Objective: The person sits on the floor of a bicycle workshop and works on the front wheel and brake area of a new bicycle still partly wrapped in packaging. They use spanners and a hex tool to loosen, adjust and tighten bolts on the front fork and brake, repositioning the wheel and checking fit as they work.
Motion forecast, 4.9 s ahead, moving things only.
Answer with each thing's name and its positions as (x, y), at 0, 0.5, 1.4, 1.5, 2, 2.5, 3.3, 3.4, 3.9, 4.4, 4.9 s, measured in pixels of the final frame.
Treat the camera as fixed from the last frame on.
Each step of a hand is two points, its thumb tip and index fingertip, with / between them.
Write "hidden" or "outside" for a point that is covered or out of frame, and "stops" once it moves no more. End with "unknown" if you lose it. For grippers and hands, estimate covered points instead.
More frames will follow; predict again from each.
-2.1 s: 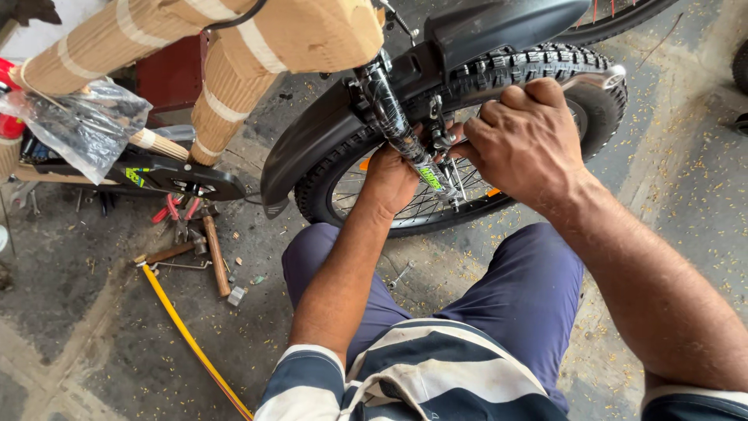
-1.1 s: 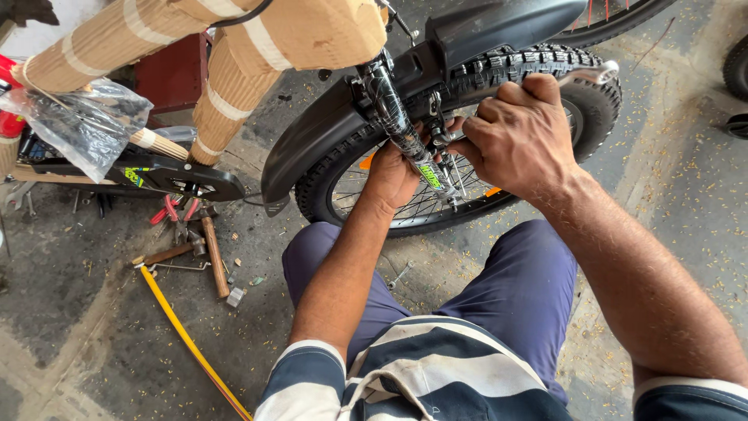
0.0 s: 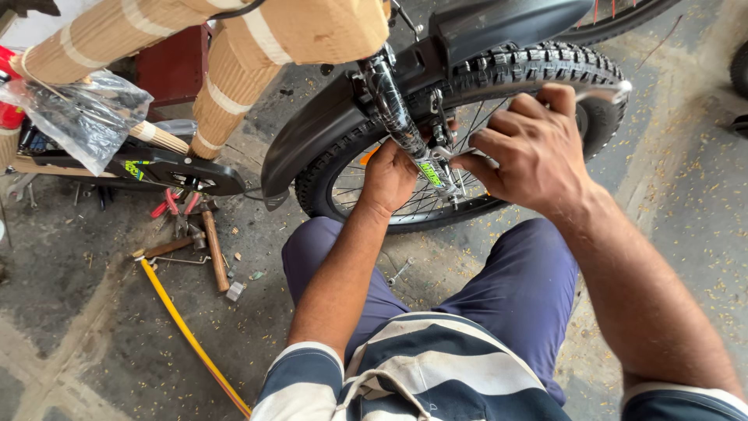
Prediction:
silver L-shaped socket spanner: (540, 119) (530, 146) (520, 144) (520, 141) (519, 137) (549, 118) (525, 124) (520, 131) (538, 100) (543, 104) (533, 126)
left hand: (399, 129)/(432, 126) (409, 125)/(444, 120) (395, 109)/(418, 106) (414, 93)/(436, 90) (406, 94)/(427, 89) (390, 124)/(419, 117) (411, 115)/(437, 112) (410, 115)/(435, 111) (408, 117)/(430, 116) (409, 122)/(436, 119) (393, 135)/(410, 127)
right hand: (452, 163)/(485, 153) (462, 171)/(484, 161) (433, 156)/(435, 143) (429, 152)/(437, 147) (432, 149)/(435, 143) (450, 153)/(463, 139) (446, 145)/(474, 143) (443, 144)/(467, 141) (448, 151)/(474, 139) (443, 152)/(476, 138) (449, 165)/(481, 157)

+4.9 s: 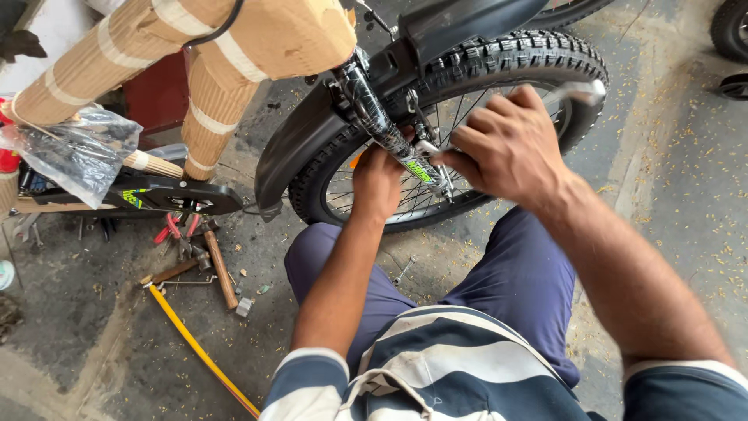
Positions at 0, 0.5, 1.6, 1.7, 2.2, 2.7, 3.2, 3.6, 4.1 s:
silver L-shaped socket spanner: (521, 115) (480, 208) (471, 78) (439, 70) (443, 62) (526, 121) (439, 213) (443, 206) (402, 242)
left hand: (382, 139)/(398, 129) (411, 106)/(410, 80) (383, 158)/(379, 147) (397, 150)/(385, 138) (401, 131)/(390, 123) (354, 145)/(361, 149) (403, 105)/(405, 77) (399, 99)/(397, 84) (404, 113)/(402, 95)
right hand: (441, 163)/(472, 152) (479, 208)/(480, 211) (416, 133)/(418, 131) (405, 132)/(415, 124) (400, 129)/(417, 135) (446, 178)/(452, 153) (442, 220)/(436, 222) (445, 211)/(441, 211) (398, 234)/(386, 234)

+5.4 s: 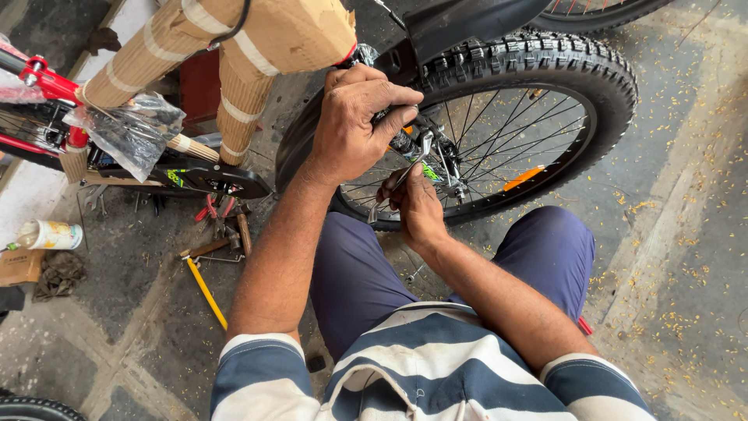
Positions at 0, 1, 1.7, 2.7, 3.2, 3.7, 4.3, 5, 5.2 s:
silver L-shaped socket spanner: (400, 180) (489, 175) (521, 74) (529, 89) (522, 76) (518, 77) (528, 93) (530, 86) (583, 70)
left hand: (417, 113)/(417, 98) (395, 143)/(410, 138) (402, 108)/(429, 103) (407, 111)/(428, 108) (412, 104)/(433, 98) (411, 106)/(429, 101) (410, 104)/(427, 99) (409, 150)/(424, 138) (414, 152)/(417, 141)
right hand: (419, 164)/(389, 185) (497, 191)/(481, 172) (458, 125)/(449, 117) (434, 137)/(455, 122) (433, 140)/(467, 125) (442, 139)/(474, 130) (433, 142)/(448, 123) (484, 113)/(496, 113) (533, 54)/(546, 47)

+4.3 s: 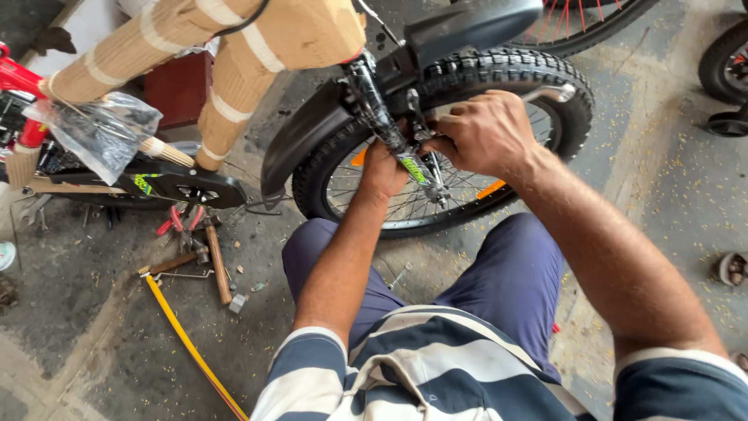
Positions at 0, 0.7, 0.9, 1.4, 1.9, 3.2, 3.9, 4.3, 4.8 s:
silver L-shaped socket spanner: (512, 103) (514, 97) (559, 84) (548, 85) (544, 85) (402, 209) (378, 180) (381, 180) (391, 184)
left hand: (399, 113)/(415, 109) (398, 156)/(410, 146) (405, 157)/(405, 148) (422, 98)/(411, 79) (421, 102)/(407, 87) (425, 133)/(421, 112) (431, 142)/(426, 128) (430, 140)/(424, 128) (430, 133)/(424, 128)
right hand: (425, 147)/(438, 130) (473, 120)/(484, 121) (517, 69)/(527, 63) (537, 64)/(535, 51) (538, 62)/(534, 50) (406, 212)/(393, 215) (409, 172)/(384, 170) (413, 170)/(378, 176) (417, 166)/(385, 192)

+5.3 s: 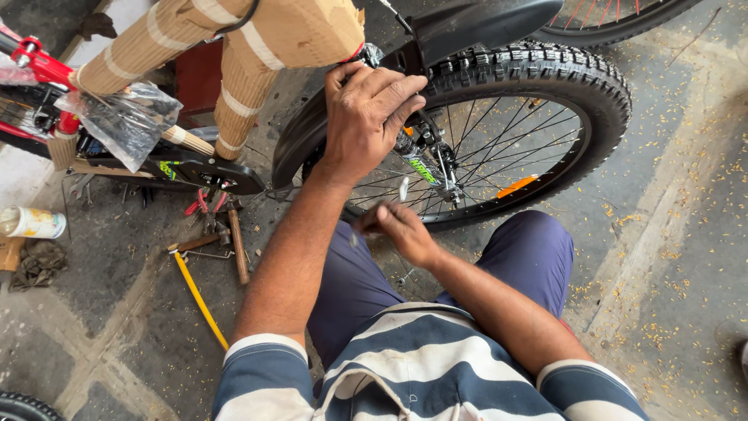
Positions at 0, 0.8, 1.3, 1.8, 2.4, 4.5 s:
silver L-shaped socket spanner: (383, 210) (512, 155) (530, 109) (524, 111) (517, 125) (445, 227)
bicycle front wheel with knobby tyre and orange reflectors: (470, 140) (470, 140) (470, 140) (470, 140) (470, 140) (449, 231)
left hand: (427, 102)/(424, 85) (375, 135)/(377, 133) (398, 119)/(427, 113) (399, 114)/(423, 111) (402, 114)/(425, 109) (369, 119)/(364, 113)
right hand: (383, 210)/(365, 223) (462, 167)/(463, 160) (443, 143)/(459, 130) (434, 149)/(449, 126) (428, 146)/(456, 136) (444, 243)/(438, 226)

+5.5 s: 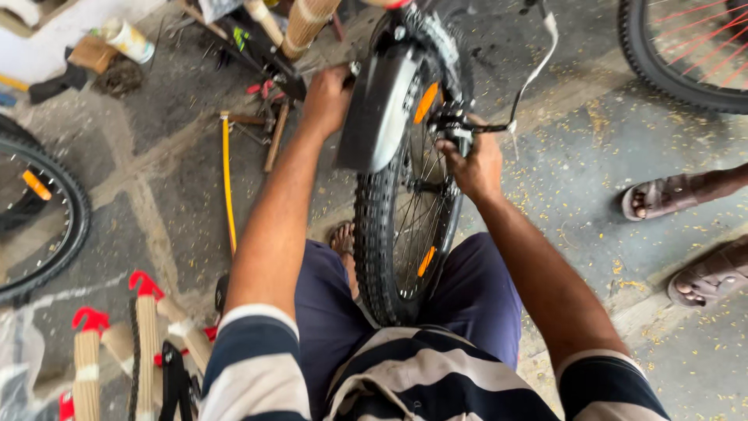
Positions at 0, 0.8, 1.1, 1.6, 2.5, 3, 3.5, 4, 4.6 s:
silver L-shaped socket spanner: (463, 143) (462, 149) (509, 175) (524, 126) (514, 158) (492, 162) (471, 136) (533, 286) (511, 307)
bicycle front wheel with knobby tyre and orange reflectors: (411, 187) (405, 180) (401, 171) stops
black brake arm with cable: (473, 124) (473, 124) (473, 124) (477, 133) (450, 95) (450, 100) stops
left hand: (355, 75)/(355, 64) (383, 225)/(342, 167) (436, 201)/(419, 160) (473, 150)/(444, 109) (441, 114)/(422, 99) (437, 135)/(423, 113) (438, 136)/(423, 118) unknown
right hand: (439, 141)/(458, 125) (446, 148)/(458, 143) (494, 161)/(491, 157) (506, 140)/(490, 131) (497, 141)/(489, 134) (485, 162)/(487, 163) (449, 124)/(456, 124) (521, 254)/(524, 261) (505, 306)/(514, 307)

